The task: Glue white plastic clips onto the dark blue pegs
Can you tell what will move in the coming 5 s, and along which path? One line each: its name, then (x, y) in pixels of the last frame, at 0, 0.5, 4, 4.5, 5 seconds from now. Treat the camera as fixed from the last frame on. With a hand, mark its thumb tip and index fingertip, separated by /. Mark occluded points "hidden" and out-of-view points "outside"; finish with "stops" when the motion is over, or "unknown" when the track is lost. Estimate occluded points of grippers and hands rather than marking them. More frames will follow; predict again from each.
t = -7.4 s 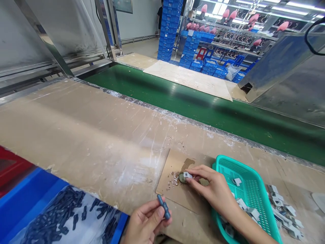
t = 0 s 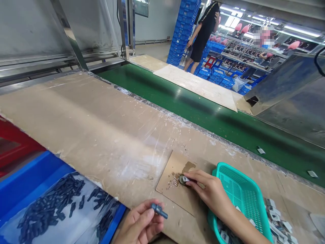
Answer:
white plastic clip: (186, 179) (188, 177) (273, 154) stops
dark blue peg: (159, 211) (167, 202) hidden hidden hidden
white plastic clip: hidden hidden (204, 180) (186, 179) (195, 183)
left hand: (159, 209)/(157, 202) (168, 197)/(166, 189) unknown
right hand: (188, 180)/(182, 176) (190, 178)/(185, 173) (200, 182)/(196, 176) (188, 182)/(184, 176) (194, 188)/(193, 182)

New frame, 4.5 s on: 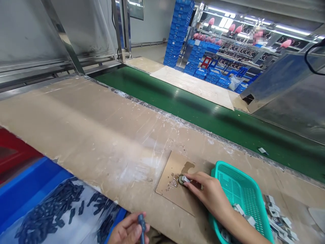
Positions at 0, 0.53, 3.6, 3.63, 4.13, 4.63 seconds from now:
white plastic clip: (185, 180) (193, 183) (261, 147) stops
dark blue peg: hidden (165, 215) (257, 146) stops
white plastic clip: hidden hidden (195, 178) (193, 178) (186, 178) (194, 181)
right hand: (187, 182)/(183, 177) (193, 189)/(192, 182) (194, 181)/(189, 175) (192, 181)/(187, 175) (188, 181)/(182, 174) (194, 184)/(190, 175)

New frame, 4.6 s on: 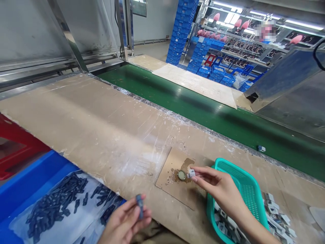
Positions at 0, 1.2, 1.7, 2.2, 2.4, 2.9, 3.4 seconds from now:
white plastic clip: (191, 174) (208, 149) (231, 148) (262, 148) stops
dark blue peg: (140, 206) (204, 149) (258, 148) stops
white plastic clip: hidden hidden hidden (229, 202) (232, 194) (186, 176) (186, 184)
dark blue peg: hidden hidden hidden hidden hidden (97, 210) (146, 210)
left hand: (142, 208)/(143, 198) (164, 181)/(161, 171) unknown
right hand: (192, 178)/(189, 170) (208, 152)/(207, 149) (239, 145)/(237, 143) (224, 205)/(216, 195) (224, 195)/(215, 190) (188, 178)/(181, 174) (192, 190)/(187, 179)

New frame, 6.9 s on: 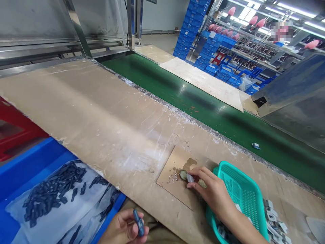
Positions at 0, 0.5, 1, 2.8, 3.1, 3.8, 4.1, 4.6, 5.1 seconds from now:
white plastic clip: (190, 178) (184, 176) (184, 178) hidden (276, 144) stops
dark blue peg: hidden hidden (155, 221) hidden (271, 142) stops
white plastic clip: hidden hidden hidden hidden hidden (256, 192) (205, 177) (191, 180) (198, 181)
right hand: (188, 179)/(187, 174) (187, 179)/(184, 174) (186, 180)/(184, 174) (236, 129)/(238, 129) (235, 173)/(229, 169) (224, 188)/(218, 177) (195, 175)/(190, 167) (190, 177)/(184, 172) (194, 178)/(188, 170)

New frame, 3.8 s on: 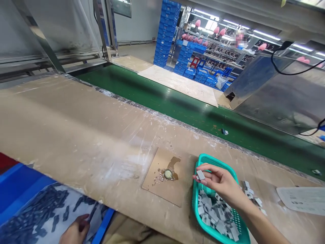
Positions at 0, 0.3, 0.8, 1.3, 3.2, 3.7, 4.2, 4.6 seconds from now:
white plastic clip: (201, 175) (166, 171) (158, 177) (160, 176) (208, 126) (223, 131) stops
dark blue peg: hidden hidden hidden (80, 222) (205, 128) (220, 131) stops
white plastic clip: hidden hidden hidden hidden hidden hidden (204, 194) (195, 179)
right hand: (200, 179)/(196, 171) (176, 173)/(172, 166) (173, 176)/(167, 172) (175, 176)/(170, 170) (205, 123)/(207, 124) (209, 190)/(204, 190) (205, 195)/(204, 192) (199, 180)/(192, 174)

